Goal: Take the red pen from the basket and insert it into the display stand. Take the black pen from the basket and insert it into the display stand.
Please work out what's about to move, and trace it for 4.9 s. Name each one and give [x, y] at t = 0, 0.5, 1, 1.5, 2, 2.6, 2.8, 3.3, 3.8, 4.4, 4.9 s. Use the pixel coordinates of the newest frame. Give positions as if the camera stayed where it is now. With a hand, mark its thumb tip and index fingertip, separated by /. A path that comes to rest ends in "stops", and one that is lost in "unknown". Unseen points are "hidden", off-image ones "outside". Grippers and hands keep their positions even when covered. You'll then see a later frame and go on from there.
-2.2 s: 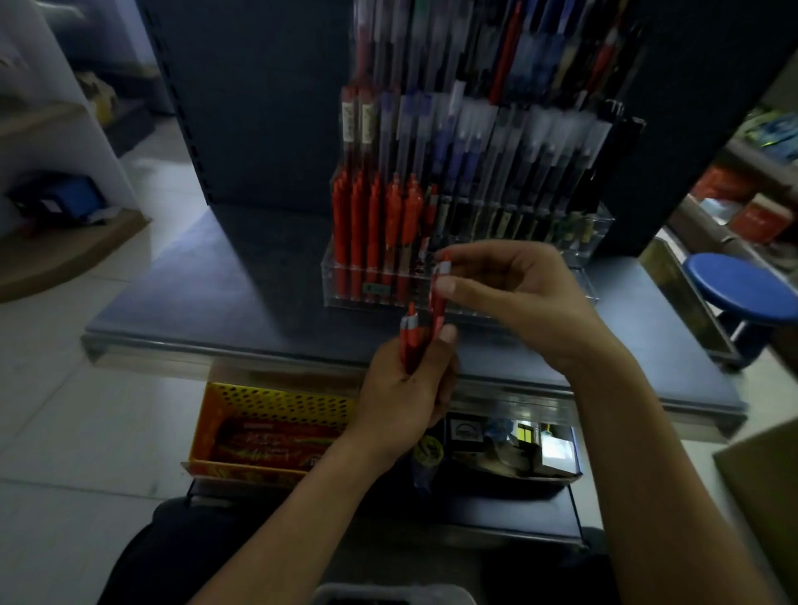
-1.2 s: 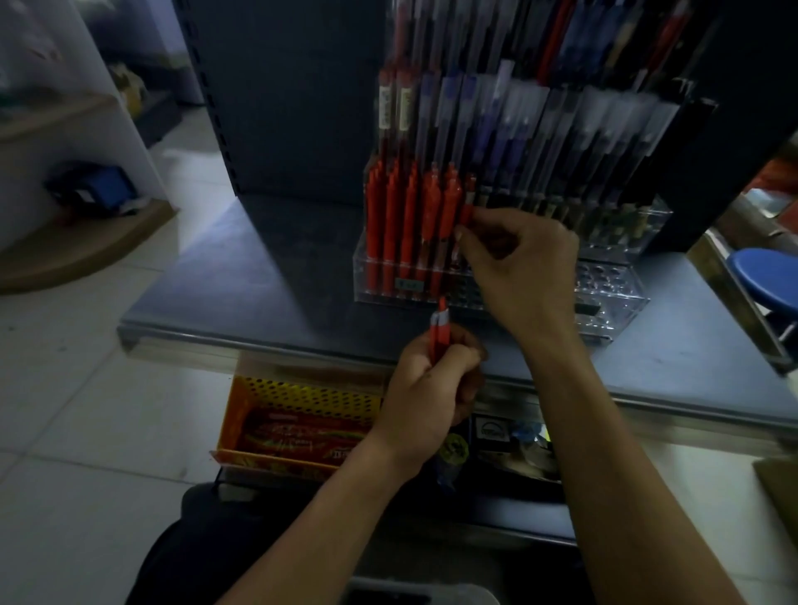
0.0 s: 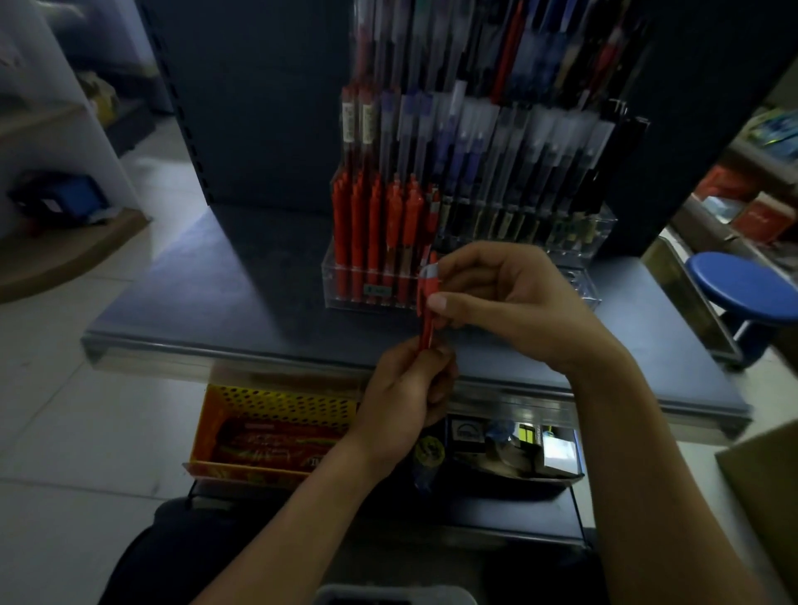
red pen: [428, 303] [464, 211] [433, 228] [423, 248] [423, 248] hidden hidden hidden hidden hidden hidden
left hand: [444, 346]/[448, 372] [435, 348]/[445, 368] [428, 347]/[434, 370] [427, 348]/[435, 372] [367, 362]/[392, 367] [382, 565]/[392, 474] outside/[390, 553] outside outside outside [305, 588]/[311, 603]
right hand: [440, 305]/[432, 281] [480, 193]/[496, 172] [449, 206]/[462, 186] [425, 242]/[440, 221] [413, 306]/[439, 245] [375, 529]/[419, 447] outside/[414, 524] outside outside outside outside

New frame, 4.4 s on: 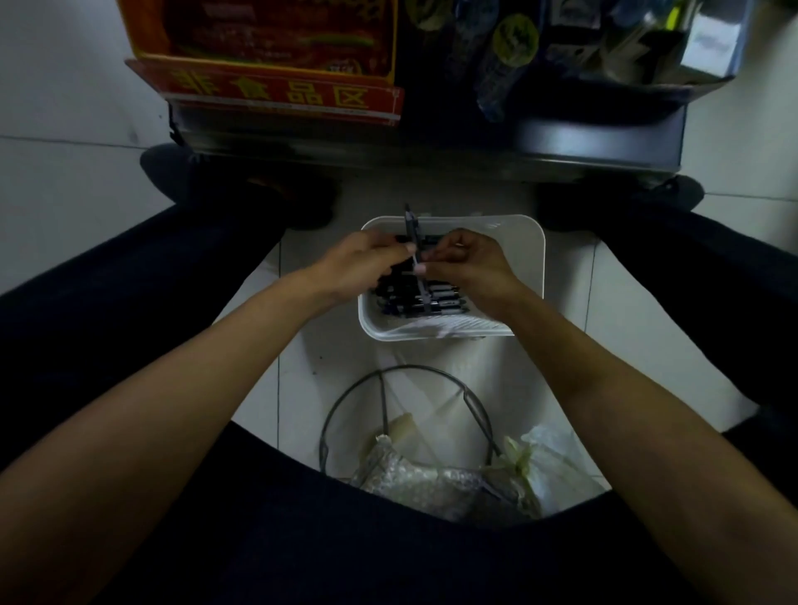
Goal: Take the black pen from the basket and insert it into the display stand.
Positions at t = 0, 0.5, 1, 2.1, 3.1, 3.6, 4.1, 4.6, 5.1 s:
bunch of black pens: [416, 253] [343, 231] [347, 242] [354, 236] [341, 242] [346, 241] [353, 253] [349, 254] [347, 250]
left hand: [411, 243]/[416, 245] [356, 214]/[368, 226] [368, 226]/[373, 238] [377, 201]/[378, 213] [393, 222]/[370, 225] [372, 217]/[366, 227] [384, 221]/[371, 235] [385, 229]/[369, 237] [408, 227]/[385, 236]
right hand: [419, 276]/[436, 255] [428, 272]/[427, 265] [434, 296]/[434, 293] [414, 259]/[410, 263] [405, 293]/[403, 282] [400, 252]/[391, 245] [448, 312]/[443, 300] [439, 312]/[435, 301] [405, 276]/[399, 261]

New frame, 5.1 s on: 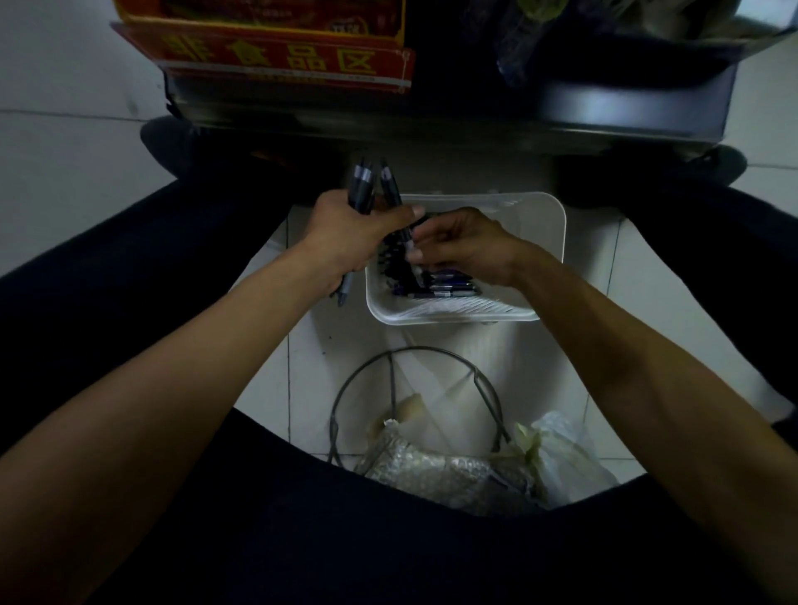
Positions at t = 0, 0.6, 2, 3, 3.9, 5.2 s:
white plastic basket: [465, 257] [465, 257] [471, 267] [472, 277] stops
left hand: [418, 207]/[393, 216] [405, 217]/[401, 228] [404, 218]/[394, 229] [415, 214]/[390, 224] [380, 215]/[376, 221] [382, 209]/[376, 217]
right hand: [414, 259]/[409, 243] [459, 292]/[444, 292] [458, 302]/[456, 299] [412, 245]/[407, 247] [444, 298]/[445, 290] [441, 273]/[437, 261]

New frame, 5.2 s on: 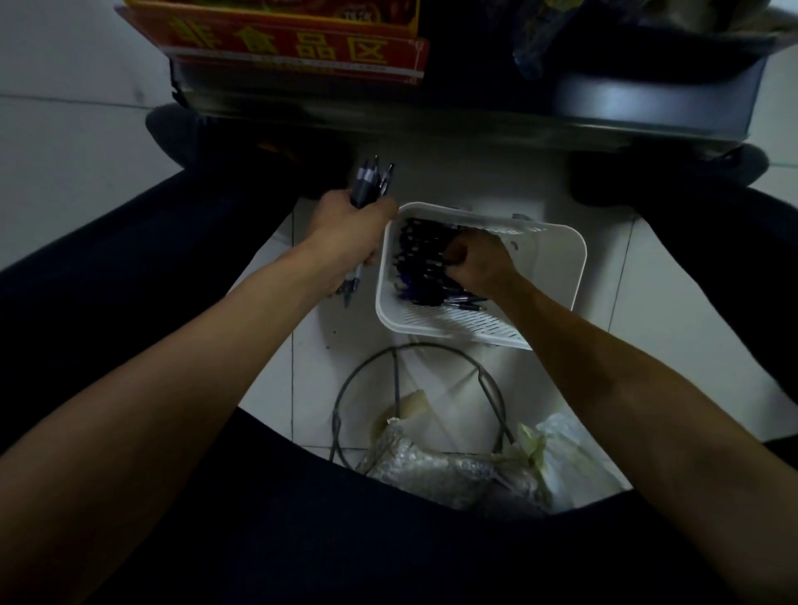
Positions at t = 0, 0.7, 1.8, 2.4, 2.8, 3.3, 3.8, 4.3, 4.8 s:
left hand: [390, 205]/[384, 213] [395, 212]/[387, 214] [402, 225]/[399, 228] [397, 227]/[396, 230] [397, 225]/[391, 229] [421, 228]/[400, 224] [408, 219]/[405, 225] [398, 226]/[395, 231] [416, 231]/[394, 219]
right hand: [449, 271]/[445, 258] [451, 295]/[452, 286] [465, 277]/[458, 256] [463, 274]/[456, 256] [435, 290]/[437, 276] [404, 272]/[402, 259] [462, 273]/[457, 263] [464, 287]/[462, 282] [421, 287]/[421, 275]

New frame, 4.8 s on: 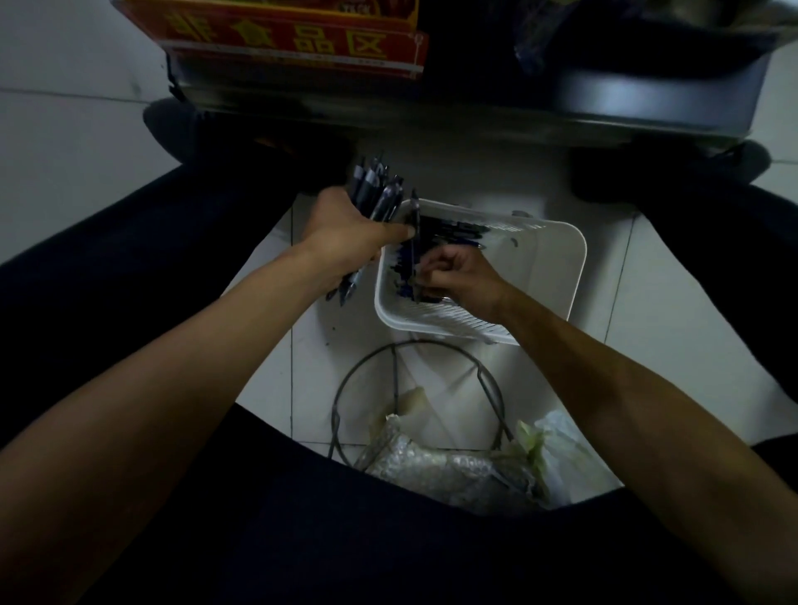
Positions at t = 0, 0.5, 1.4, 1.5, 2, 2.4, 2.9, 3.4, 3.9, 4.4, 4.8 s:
left hand: [415, 228]/[393, 215] [393, 212]/[383, 213] [390, 220]/[383, 218] [388, 221]/[380, 220] [415, 224]/[388, 213] [399, 220]/[386, 217] [401, 219]/[389, 220] [403, 221]/[393, 223] [401, 223]/[389, 224] [399, 223]/[390, 222] [408, 235]/[384, 214]
right hand: [420, 284]/[420, 272] [384, 272]/[377, 265] [463, 277]/[462, 263] [454, 277]/[454, 272] [424, 299]/[416, 290] [403, 280]/[398, 274] [447, 270]/[456, 222] [455, 268]/[454, 240] [457, 268]/[444, 257] [408, 289]/[415, 271] [395, 294]/[401, 281]

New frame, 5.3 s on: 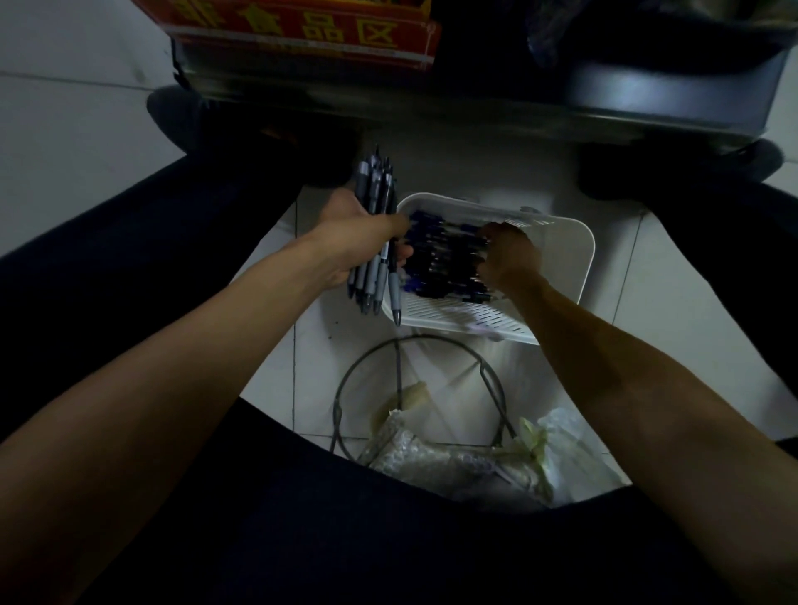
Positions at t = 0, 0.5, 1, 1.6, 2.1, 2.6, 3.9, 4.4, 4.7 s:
bunch of black pens: [373, 233] [372, 232] [368, 229] [364, 223] [378, 191] [442, 147] hidden hidden hidden
left hand: [404, 231]/[395, 223] [403, 228]/[395, 222] [411, 216]/[393, 197] [409, 207]/[394, 195] [423, 166]/[407, 173] [527, 103]/[498, 93] unknown
right hand: [481, 259]/[478, 238] [483, 266]/[478, 251] [427, 288]/[424, 280] [390, 257]/[391, 258] [453, 201]/[442, 212] [548, 137]/[528, 158] unknown

